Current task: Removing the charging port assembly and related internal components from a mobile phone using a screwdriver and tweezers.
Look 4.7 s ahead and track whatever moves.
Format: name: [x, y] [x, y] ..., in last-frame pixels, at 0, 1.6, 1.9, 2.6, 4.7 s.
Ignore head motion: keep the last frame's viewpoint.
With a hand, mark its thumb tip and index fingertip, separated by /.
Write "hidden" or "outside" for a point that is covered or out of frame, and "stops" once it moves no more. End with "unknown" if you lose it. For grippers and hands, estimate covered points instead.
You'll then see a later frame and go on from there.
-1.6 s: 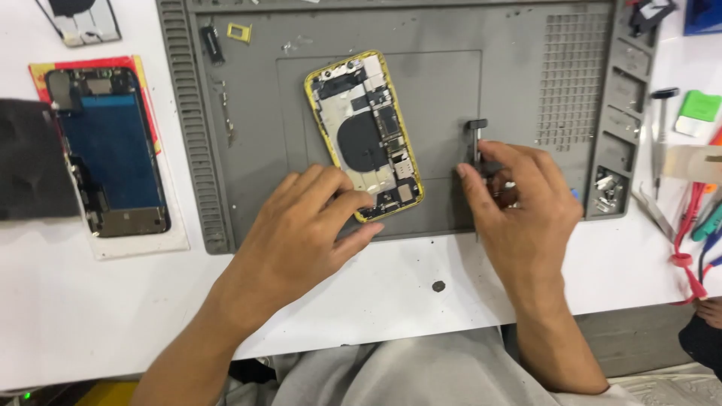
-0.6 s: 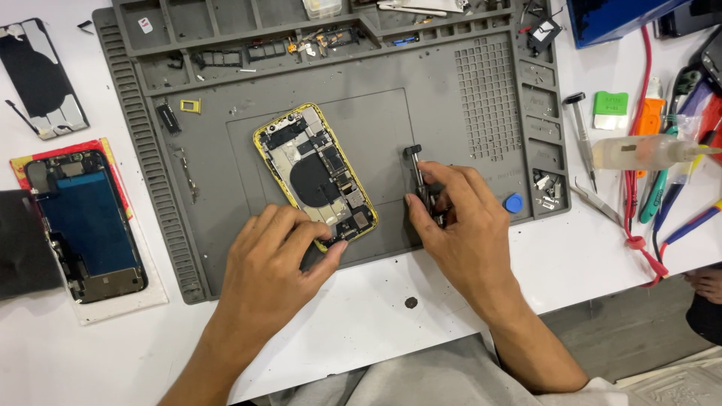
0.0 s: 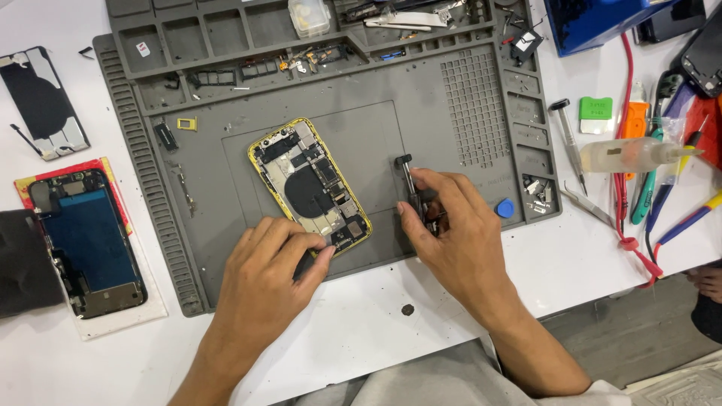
right hand: [406, 204]/[413, 175] outside unknown

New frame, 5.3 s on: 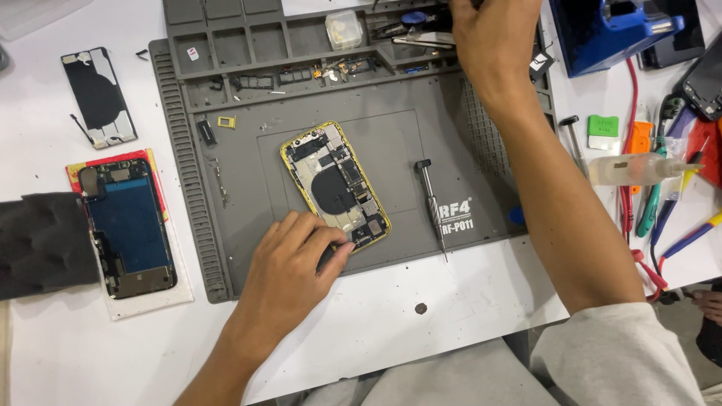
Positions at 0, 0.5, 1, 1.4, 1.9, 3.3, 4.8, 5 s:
right hand: outside/[487, 8] outside/[470, 12] outside/[486, 15] [485, 0]/[478, 25] unknown

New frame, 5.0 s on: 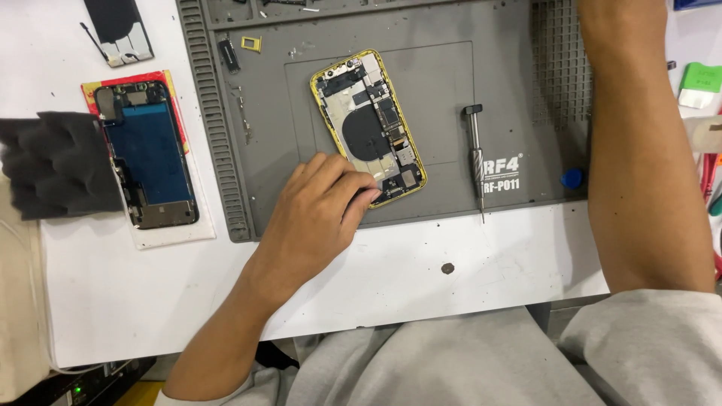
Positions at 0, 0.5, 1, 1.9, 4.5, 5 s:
left hand: [373, 190]/[369, 190] [369, 190]/[367, 192] [374, 192]/[375, 191] [374, 202]/[372, 198] stops
right hand: [489, 3]/[501, 24] [479, 5]/[493, 27] outside [502, 139]/[508, 139] unknown

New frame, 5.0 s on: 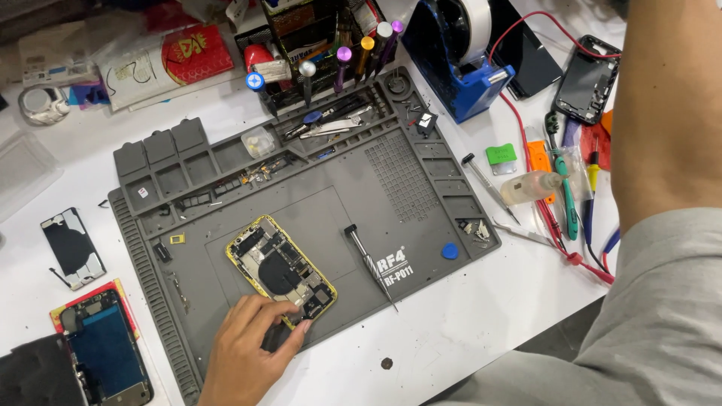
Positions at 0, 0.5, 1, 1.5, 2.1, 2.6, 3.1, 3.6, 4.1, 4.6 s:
green and white cylindrical container: hidden [482, 362] [482, 405] [462, 386] [462, 384] [463, 384] [459, 390] [461, 388] [458, 384] [468, 388]
red-capped screwdriver: hidden [540, 386] [546, 397] [552, 323] [546, 308] [535, 299] [517, 401] outside [463, 395] [471, 398]
green-capped screwdriver: hidden [624, 373] [601, 395] [576, 330] [569, 324] [555, 318] outside outside outside outside
left hand: [304, 324]/[294, 314] outside/[384, 316] outside/[461, 332] outside/[441, 330] outside/[439, 330] outside/[439, 329] outside/[441, 332] outside/[443, 333] outside/[441, 328] outside/[450, 337]

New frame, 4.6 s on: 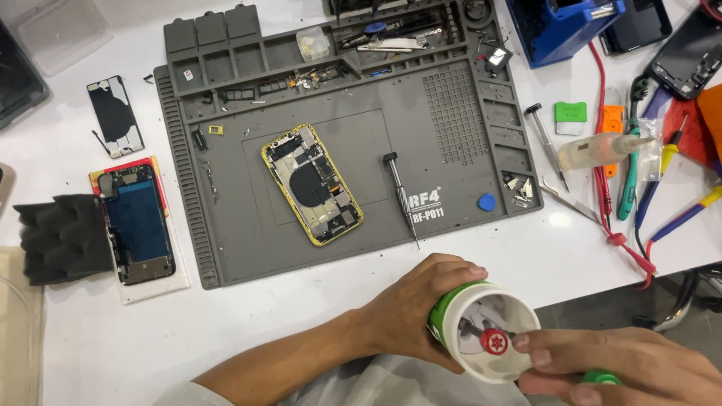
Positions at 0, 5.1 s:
left hand: [471, 373]/[479, 277] [407, 306]/[417, 292]

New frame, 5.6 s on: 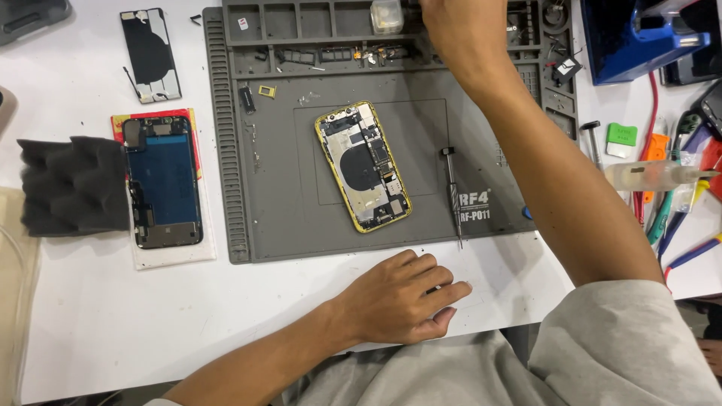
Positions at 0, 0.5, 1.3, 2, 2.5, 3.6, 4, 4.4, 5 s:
blue-capped screwdriver: hidden hidden [468, 160] [420, 217] [441, 198] [415, 217] [415, 216] [394, 230] [380, 229]
left hand: [446, 300]/[462, 290] [449, 302]/[463, 291] [349, 188]/[363, 160] [355, 217]/[361, 214] [365, 211]/[361, 210] [365, 211]/[361, 212] [363, 211]/[360, 212] [363, 215]/[365, 209] [339, 216]/[371, 201]

